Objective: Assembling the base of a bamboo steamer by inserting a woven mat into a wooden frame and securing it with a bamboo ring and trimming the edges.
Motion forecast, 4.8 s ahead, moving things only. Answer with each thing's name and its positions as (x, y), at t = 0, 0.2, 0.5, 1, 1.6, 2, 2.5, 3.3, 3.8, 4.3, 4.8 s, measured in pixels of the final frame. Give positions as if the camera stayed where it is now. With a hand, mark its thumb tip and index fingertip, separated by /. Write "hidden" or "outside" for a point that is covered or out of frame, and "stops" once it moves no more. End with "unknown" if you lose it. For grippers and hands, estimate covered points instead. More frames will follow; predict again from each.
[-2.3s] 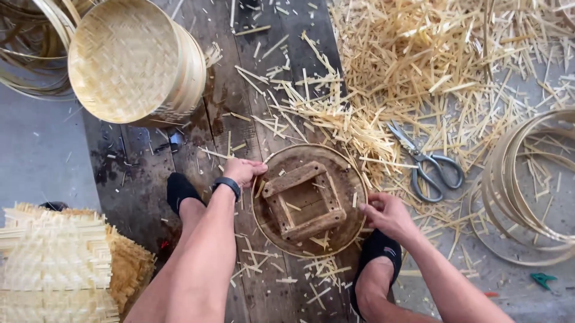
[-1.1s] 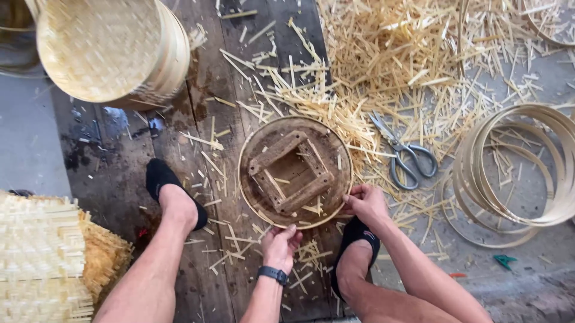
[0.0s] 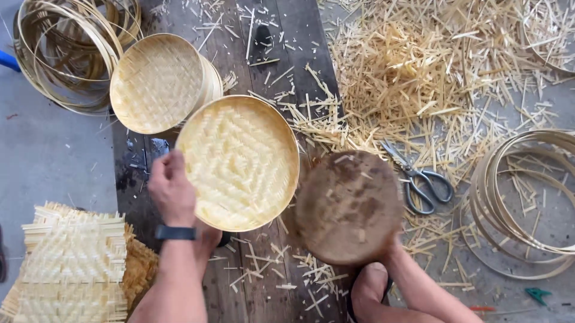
round wooden mold: (349, 208) (327, 207) (305, 204) (269, 200) (269, 200) (269, 200) (269, 200) (269, 200) (269, 200) (269, 200) hidden
round woven bamboo tray: (237, 163) (263, 185) (294, 203) (312, 170) (157, 88) (158, 92) (171, 96) stops
woven bamboo mat: (74, 269) (74, 269) (74, 269) (74, 269) (74, 269) (74, 269) (44, 277) (303, 200) (300, 202) (323, 209) (300, 199)
left hand: (178, 152)/(180, 159) (201, 154)/(208, 158) (254, 159)/(250, 162) (306, 232)/(314, 219) (181, 132)/(187, 116) (187, 148)/(164, 124) (133, 221)/(104, 191) (327, 268)/(321, 223) (260, 208)/(250, 210) (324, 252)/(323, 247) (261, 209)/(255, 201)
right hand: (388, 209)/(363, 207) (368, 202)/(338, 206) (364, 233)/(366, 241) (359, 244)/(366, 248) (360, 244)/(364, 243) (360, 240)/(364, 238) (357, 229)/(359, 225) (351, 201)/(356, 197) (320, 220)/(330, 189) (311, 235)/(306, 208) (343, 212)/(346, 187)

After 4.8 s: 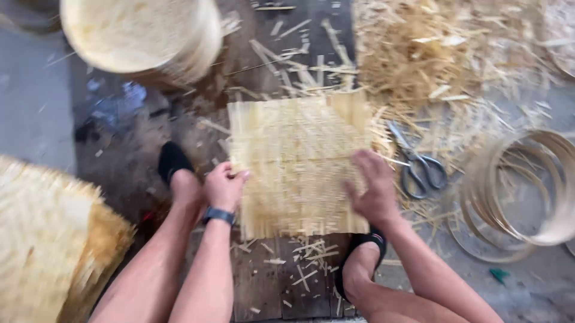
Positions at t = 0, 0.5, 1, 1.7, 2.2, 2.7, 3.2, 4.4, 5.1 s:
thin bamboo ring: hidden (533, 187) (527, 187) outside (374, 95) (341, 100) (332, 157) (329, 177) (303, 156)
left hand: (246, 174)/(238, 165) (244, 179)/(216, 164) (241, 173)/(208, 161) (239, 169)/(219, 160) (251, 132)/(274, 123) (365, 202)/(355, 173) (223, 100)/(241, 128) (239, 145)/(248, 163) (237, 154)/(234, 153)
right hand: (344, 182)/(351, 155) (479, 222)/(495, 211) (490, 224)/(493, 220) (531, 201)/(538, 196) (457, 170)/(432, 145) (460, 66)/(408, 87) (430, 71)/(439, 119) (397, 105)/(396, 133) (362, 151)/(365, 136)

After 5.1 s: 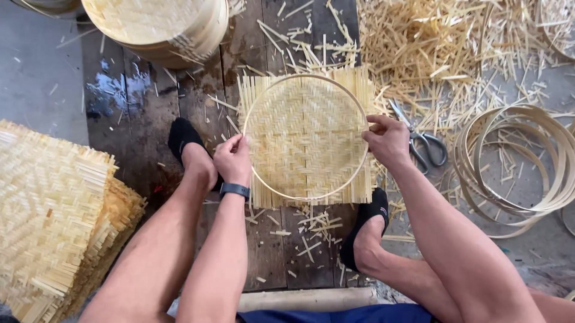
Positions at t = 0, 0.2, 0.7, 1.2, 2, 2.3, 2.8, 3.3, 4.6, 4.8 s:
round wooden mold: hidden hidden hidden hidden hidden hidden hidden hidden (311, 157) (306, 168)
woven bamboo mat: (306, 137) (306, 137) (306, 137) (306, 137) (321, 136) (315, 136) (309, 145) (306, 146) (310, 160) (305, 170)
thin bamboo ring: (306, 136) (307, 139) (305, 142) (305, 142) (320, 143) (316, 141) (309, 148) (306, 148) (310, 158) (306, 168)
left hand: (242, 133)/(239, 133) (250, 148)/(243, 141) (250, 147)/(244, 143) (252, 148)/(248, 146) (316, 85)/(317, 75) (307, 85)/(309, 84) (300, 90)/(295, 102) (229, 134)/(226, 136) (265, 154)/(261, 151) (265, 154)/(260, 149)
right hand: (365, 134)/(368, 119) (362, 137)/(367, 121) (359, 137)/(366, 127) (359, 137)/(366, 128) (298, 195)/(287, 170) (315, 146)/(308, 131) (334, 79)/(333, 82) (384, 90)/(387, 98) (372, 154)/(362, 153) (394, 149)/(399, 146)

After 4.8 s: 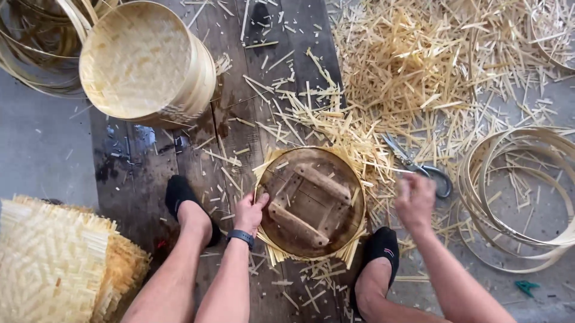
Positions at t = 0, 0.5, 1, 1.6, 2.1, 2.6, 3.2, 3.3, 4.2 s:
round wooden mold: (310, 203) (309, 197) (310, 197) (307, 197) (307, 201) (300, 195) stops
woven bamboo mat: (310, 205) (309, 201) (309, 199) (306, 200) (305, 205) (298, 198) stops
thin bamboo ring: (310, 203) (309, 199) (309, 198) (306, 198) (307, 202) (300, 196) stops
large metal scissors: (415, 168) (409, 189) (367, 173) (373, 173) (379, 179) (389, 171) (369, 169) (355, 168) (362, 168)
left hand: (267, 193)/(263, 187) (334, 173)/(287, 166) (341, 199)/(318, 167) (331, 219)/(326, 177) (318, 233)/(336, 195) (337, 220)/(316, 181) (327, 228)/(317, 188) (327, 229)/(318, 188) (347, 203)/(301, 174)
right hand: (399, 182)/(405, 177) (411, 208)/(413, 199) (376, 186)/(389, 173) (391, 185)/(394, 174) (394, 191)/(399, 180) (396, 178)/(408, 179) (374, 181)/(390, 168) (366, 181)/(375, 162) (370, 181)/(384, 162)

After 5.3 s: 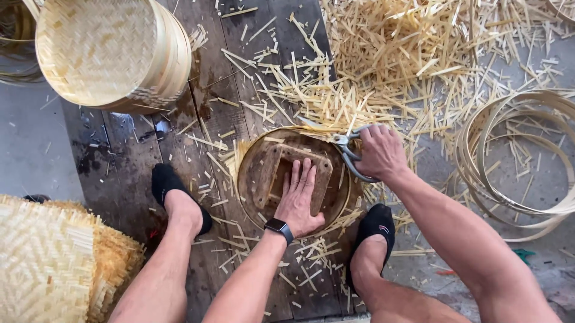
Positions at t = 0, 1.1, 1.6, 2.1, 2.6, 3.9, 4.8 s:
large metal scissors: (342, 141) (348, 144) (352, 144) (357, 144) (359, 157) (379, 154) (394, 129)
left hand: (318, 216)/(311, 165) (337, 190)/(296, 164) (326, 207)/(302, 167) (310, 224)/(307, 180) (309, 227)/(312, 183) (331, 206)/(299, 171) (340, 189)/(300, 162)
right hand: (354, 153)/(365, 133) (364, 152)/(372, 141) (366, 149)/(380, 145) (377, 154)/(382, 145) (374, 169)/(381, 161) (383, 171)/(396, 158) (397, 146)/(413, 144)

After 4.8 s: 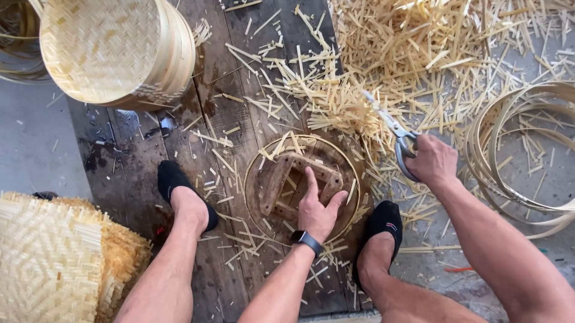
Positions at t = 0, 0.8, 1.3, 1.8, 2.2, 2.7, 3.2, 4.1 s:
round wooden mold: (302, 189) (309, 205) (306, 200) (313, 183) (311, 169) (312, 175) (306, 185) (389, 176)
thin bamboo ring: (302, 189) (306, 204) (306, 201) (313, 183) (311, 169) (312, 175) (311, 179) (267, 164)
large metal scissors: (400, 134) (417, 151) stops
left hand: (344, 194)/(304, 167) (343, 156)/(333, 150) (261, 164)/(258, 162) (258, 188)/(255, 186) (246, 192)/(251, 194) (298, 226)/(296, 225) (287, 220)/(293, 219) (219, 189)/(228, 178)
right hand: (403, 151)/(419, 149) (356, 192)/(361, 196) (355, 204)/(360, 199) (363, 196)/(365, 180) (366, 174)/(374, 160) (360, 196)/(362, 198) (305, 218)/(300, 183) (402, 174)/(395, 166)

